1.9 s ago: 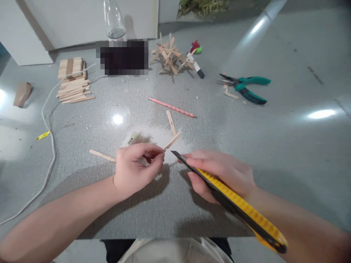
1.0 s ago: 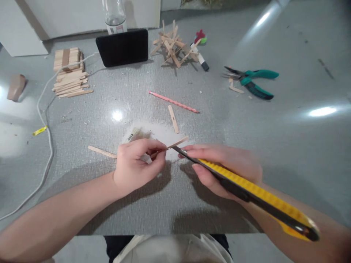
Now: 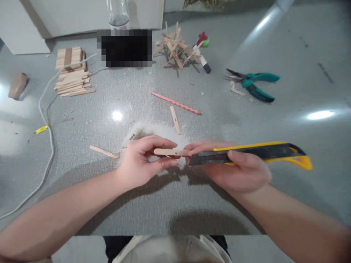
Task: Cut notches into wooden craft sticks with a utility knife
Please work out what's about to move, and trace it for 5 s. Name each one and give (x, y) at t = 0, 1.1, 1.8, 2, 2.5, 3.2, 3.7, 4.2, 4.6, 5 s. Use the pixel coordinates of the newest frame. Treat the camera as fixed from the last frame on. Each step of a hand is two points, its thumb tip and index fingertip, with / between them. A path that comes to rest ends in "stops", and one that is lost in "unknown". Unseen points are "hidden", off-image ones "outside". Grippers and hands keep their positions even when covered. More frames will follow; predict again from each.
yellow and black utility knife: (250, 155) hidden (239, 172) (238, 171) (232, 178) (230, 180) (227, 183) (225, 183) stops
notched wooden craft stick: (172, 153) (176, 162) (176, 159) (177, 159) (175, 160) stops
left hand: (179, 163)/(175, 151) (170, 161)/(174, 168) (168, 155)/(171, 160) (168, 155)/(172, 158) (165, 153)/(171, 157) (163, 152)/(171, 159) stops

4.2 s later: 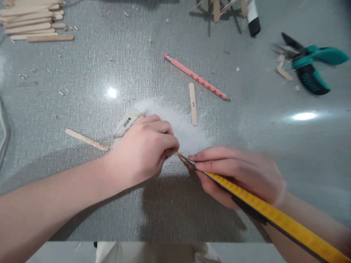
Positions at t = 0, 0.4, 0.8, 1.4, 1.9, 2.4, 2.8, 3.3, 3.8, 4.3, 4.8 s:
yellow and black utility knife: (266, 212) (264, 212) (261, 212) (258, 206) (255, 209) (274, 198) (278, 187) (273, 188) (272, 178) (274, 183) (282, 179)
notched wooden craft stick: (180, 156) (180, 156) (180, 155) (181, 154) (181, 154) (181, 157) (180, 160) (178, 159) (179, 160) (179, 160) (186, 162)
left hand: (167, 146)/(173, 155) (168, 146)/(174, 155) (166, 146)/(172, 157) (166, 146)/(173, 155) (165, 147)/(173, 155) (167, 145)/(172, 156) (164, 153)/(170, 163) (166, 153)/(172, 163) (163, 151)/(172, 165) (165, 150)/(173, 163) (168, 150)/(176, 160)
right hand: (199, 172)/(196, 174) (198, 171)/(196, 171) (200, 172)/(198, 173) (198, 170)/(198, 170) (199, 170)/(197, 173) (218, 170)/(227, 171) (209, 165)/(211, 164) (202, 167)/(203, 168) (202, 164)/(202, 161) (201, 167)/(200, 164) (208, 158)/(211, 157)

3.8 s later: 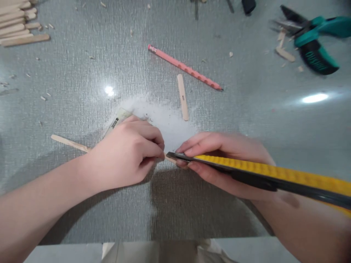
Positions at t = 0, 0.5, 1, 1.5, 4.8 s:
yellow and black utility knife: (261, 175) (264, 180) (272, 175) (295, 175) hidden
notched wooden craft stick: (168, 159) (169, 160) (176, 160) (173, 155) (233, 212)
left hand: (152, 151)/(162, 165) (154, 150)/(164, 162) (157, 149)/(167, 159) (155, 151)/(162, 158) (193, 205)/(183, 209)
right hand: (192, 162)/(189, 160) (191, 165)/(188, 163) (198, 156)/(199, 154) (199, 151)/(204, 148) (273, 221)/(242, 211)

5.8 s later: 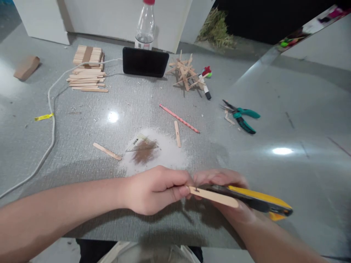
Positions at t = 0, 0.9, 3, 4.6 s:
yellow and black utility knife: (247, 198) (239, 189) (262, 199) (255, 201)
notched wooden craft stick: (210, 196) (209, 196) (214, 194) (216, 202)
left hand: (191, 192)/(186, 203) (192, 192)/(181, 202) (193, 191)/(191, 205) (194, 198)/(185, 213)
right hand: (231, 204)/(214, 185) (235, 196)/(224, 185) (242, 213)/(238, 205) (241, 216)/(240, 218)

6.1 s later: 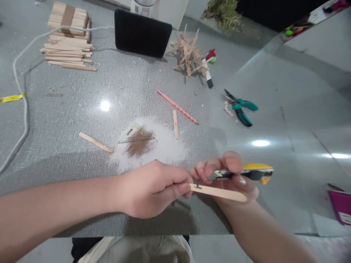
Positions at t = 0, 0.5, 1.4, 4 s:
yellow and black utility knife: (241, 173) (242, 164) (203, 132) (216, 132)
notched wooden craft stick: (214, 191) (201, 181) (173, 158) hidden
left hand: (189, 187)/(186, 201) (184, 184)/(191, 186) (165, 159)/(168, 158) (143, 163)/(140, 149)
right hand: (242, 181)/(238, 175) (235, 167)/(224, 163) (195, 138)/(202, 131) unknown

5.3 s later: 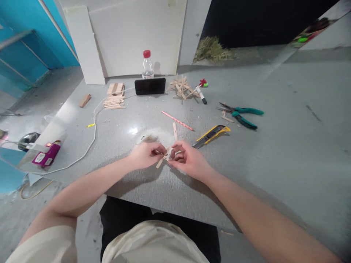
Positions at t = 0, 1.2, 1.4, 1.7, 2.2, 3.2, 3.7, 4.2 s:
notched wooden craft stick: (169, 154) (166, 158) (165, 159) stops
notched wooden craft stick: (162, 160) (157, 163) (158, 159) (160, 153) (160, 153) (160, 154) (160, 151) (160, 149)
pink pencil: (178, 121) (178, 121) (178, 121) (178, 121) (178, 121) (188, 139) (196, 153) (192, 154)
left hand: (163, 156)/(165, 156) (164, 169)/(165, 158) (164, 167)/(164, 156) (160, 158)/(160, 158) (157, 156)/(160, 159) (158, 156)/(158, 157) (159, 157)/(159, 160) (160, 157)/(159, 160)
right hand: (169, 162)/(172, 151) (169, 161)/(166, 163) stops

